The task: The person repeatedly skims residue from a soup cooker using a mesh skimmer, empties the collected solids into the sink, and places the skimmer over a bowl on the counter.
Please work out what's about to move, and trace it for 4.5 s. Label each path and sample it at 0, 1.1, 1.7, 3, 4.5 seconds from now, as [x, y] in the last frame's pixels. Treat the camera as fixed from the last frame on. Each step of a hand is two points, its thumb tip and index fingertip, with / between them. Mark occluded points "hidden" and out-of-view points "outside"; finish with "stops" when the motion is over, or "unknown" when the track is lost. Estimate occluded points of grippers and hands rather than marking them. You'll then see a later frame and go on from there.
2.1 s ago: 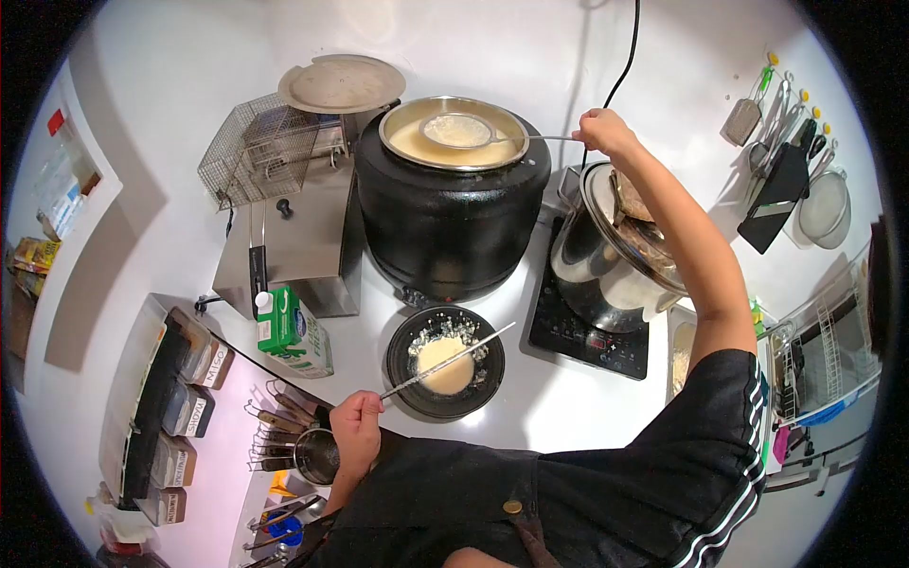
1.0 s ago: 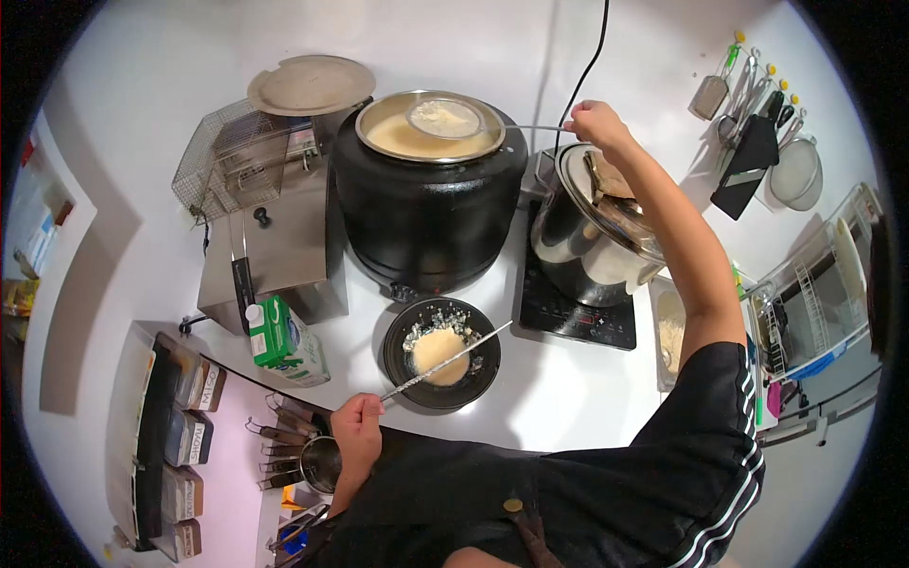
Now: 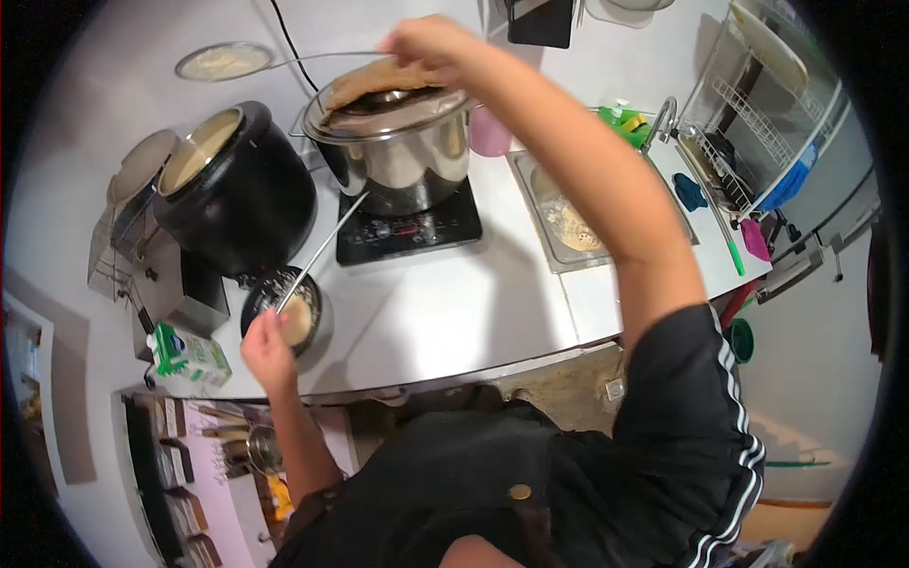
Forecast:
metal mesh skimmer: [273, 62] [658, 208] [652, 198] [621, 190] [187, 164]
long thin metal rod utensil: [320, 254] [610, 208] [609, 216] [539, 220] [250, 335]
left hand: [272, 311]/[284, 317] [597, 206]/[591, 208] [600, 211]/[592, 212] [516, 232]/[517, 244] [226, 390]/[241, 401]
right hand: [384, 53]/[392, 59] [682, 218]/[684, 217] [679, 216]/[680, 215] [661, 252]/[657, 249] [191, 153]/[188, 145]

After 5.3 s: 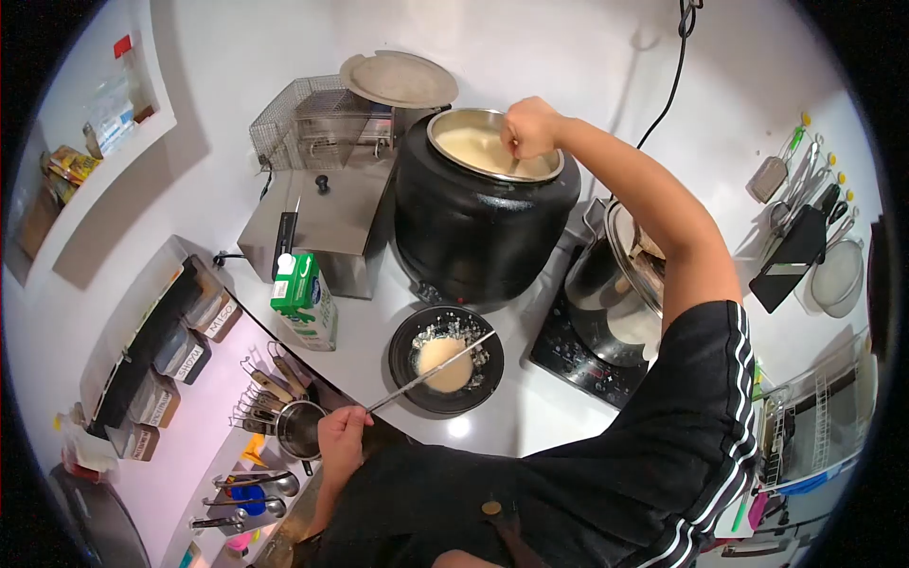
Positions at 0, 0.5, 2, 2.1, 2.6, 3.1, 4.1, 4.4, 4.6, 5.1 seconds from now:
metal mesh skimmer: [513, 169] [510, 160] [543, 155] [543, 148] [554, 154] [551, 151] [594, 161] [767, 297] [790, 389] [718, 454]
long thin metal rod utensil: [428, 373] [437, 372] [448, 379] [448, 379] [443, 377] [425, 383] [560, 458] [655, 460] [678, 468] [685, 448]
left hand: [362, 409]/[368, 427] [367, 404]/[373, 419] [374, 403]/[380, 421] [375, 402]/[380, 421] [369, 396]/[373, 414] [356, 382]/[356, 401] [503, 491]/[503, 504] [618, 495]/[617, 502] [662, 483]/[661, 487] [690, 447]/[691, 451]
right hand: [524, 152]/[519, 148] [576, 146]/[578, 147] [619, 155]/[620, 159] [617, 152]/[622, 158] [626, 175]/[624, 177] [621, 174]/[625, 180] [639, 188]/[633, 192] [772, 344]/[768, 343] [779, 443]/[774, 446] [714, 497]/[716, 492]

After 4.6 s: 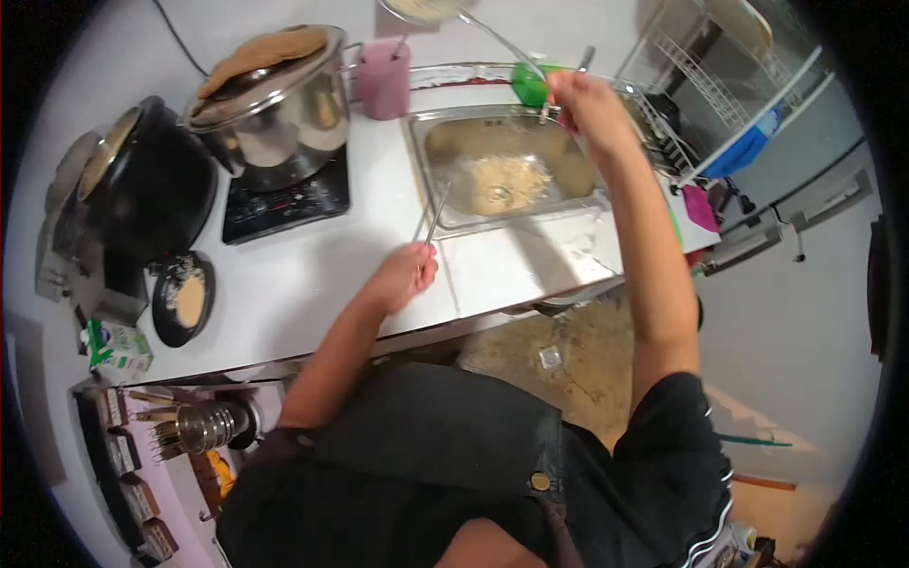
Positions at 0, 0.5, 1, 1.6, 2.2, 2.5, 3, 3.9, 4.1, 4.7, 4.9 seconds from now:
metal mesh skimmer: [460, 13] [527, 169] [549, 132] [561, 135] [548, 166] [526, 139] [72, 116] [102, 153] [108, 154] [98, 174] [104, 166]
long thin metal rod utensil: [436, 219] [474, 190] [498, 173] [503, 171] [510, 159] [432, 177] [165, 280] [142, 270] stops
left hand: [426, 249]/[434, 254] [490, 185]/[495, 188] [482, 190]/[478, 192] [482, 176]/[474, 176] [484, 169]/[479, 169] [396, 199]/[401, 213] [151, 330]/[162, 339] [127, 319]/[136, 328] stops
right hand: [545, 82]/[542, 92] [575, 219]/[574, 211] [578, 187]/[571, 166] [571, 199]/[567, 188] [557, 219]/[558, 197] [535, 212]/[535, 198] [118, 101]/[99, 100] [108, 143]/[112, 138] [108, 145]/[109, 140] [92, 162]/[100, 160] [105, 141]/[109, 142]

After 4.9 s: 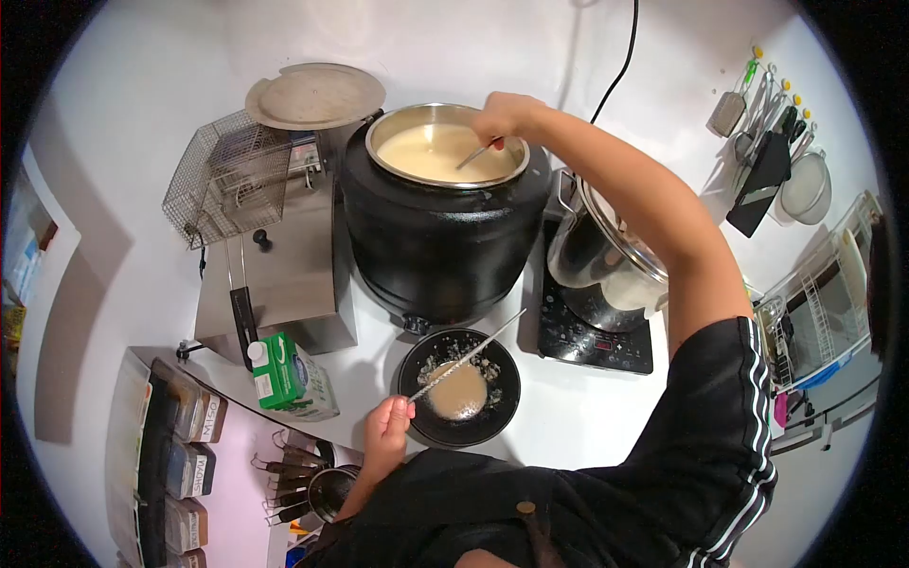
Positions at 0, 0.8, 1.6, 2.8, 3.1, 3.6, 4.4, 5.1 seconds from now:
metal mesh skimmer: [463, 165] [454, 152] [467, 147] [512, 136] [522, 154] [663, 197] [748, 372] [747, 379]
long thin metal rod utensil: [466, 356] [484, 359] hidden [486, 378] [486, 382] [589, 366] [682, 368] [719, 367]
right hand: [493, 138]/[498, 146] [530, 136]/[540, 137] [547, 133]/[551, 135] [603, 153]/[599, 155] [600, 160]/[602, 167] [721, 237]/[712, 235] [760, 387]/[760, 387] [752, 397]/[753, 393]

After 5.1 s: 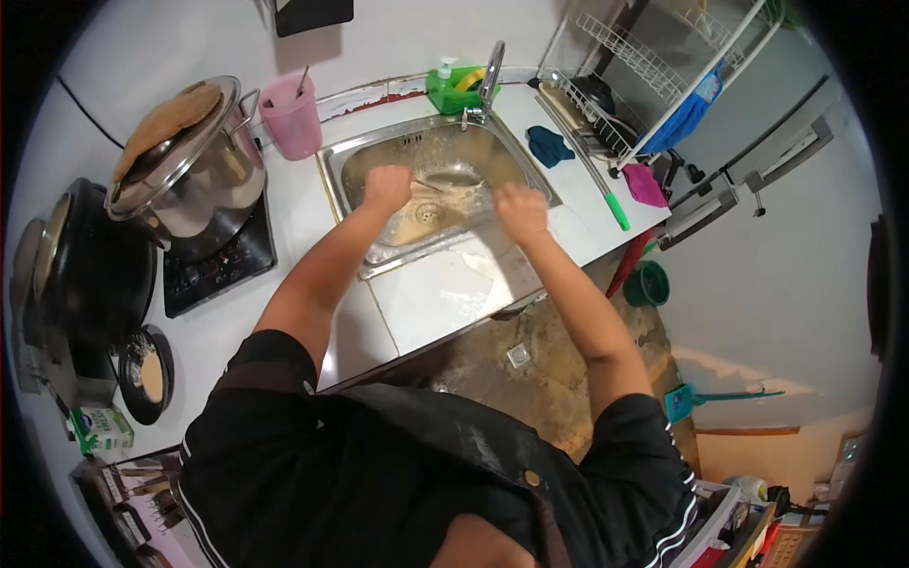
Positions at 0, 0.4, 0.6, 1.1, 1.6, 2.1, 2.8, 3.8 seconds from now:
metal mesh skimmer: [477, 177] [479, 156] [469, 154] [462, 163] [357, 250] [163, 359] [125, 400] [149, 384]
long thin metal rod utensil: [428, 185] [415, 183] [412, 187] [361, 176] [322, 259] [166, 377] [124, 398] [156, 397]
left hand: [407, 181]/[407, 182] [396, 184]/[396, 184] [389, 185]/[387, 187] [340, 199]/[348, 209] [325, 293]/[325, 293] [184, 397]/[186, 397] [151, 427]/[158, 422] [136, 431]/[145, 416]
right hand: [509, 197]/[507, 191] [500, 209]/[498, 194] [498, 211]/[496, 196] [492, 229]/[499, 217] [402, 314]/[399, 300] [242, 392]/[230, 376] [172, 440]/[162, 424] [171, 376]/[169, 374]

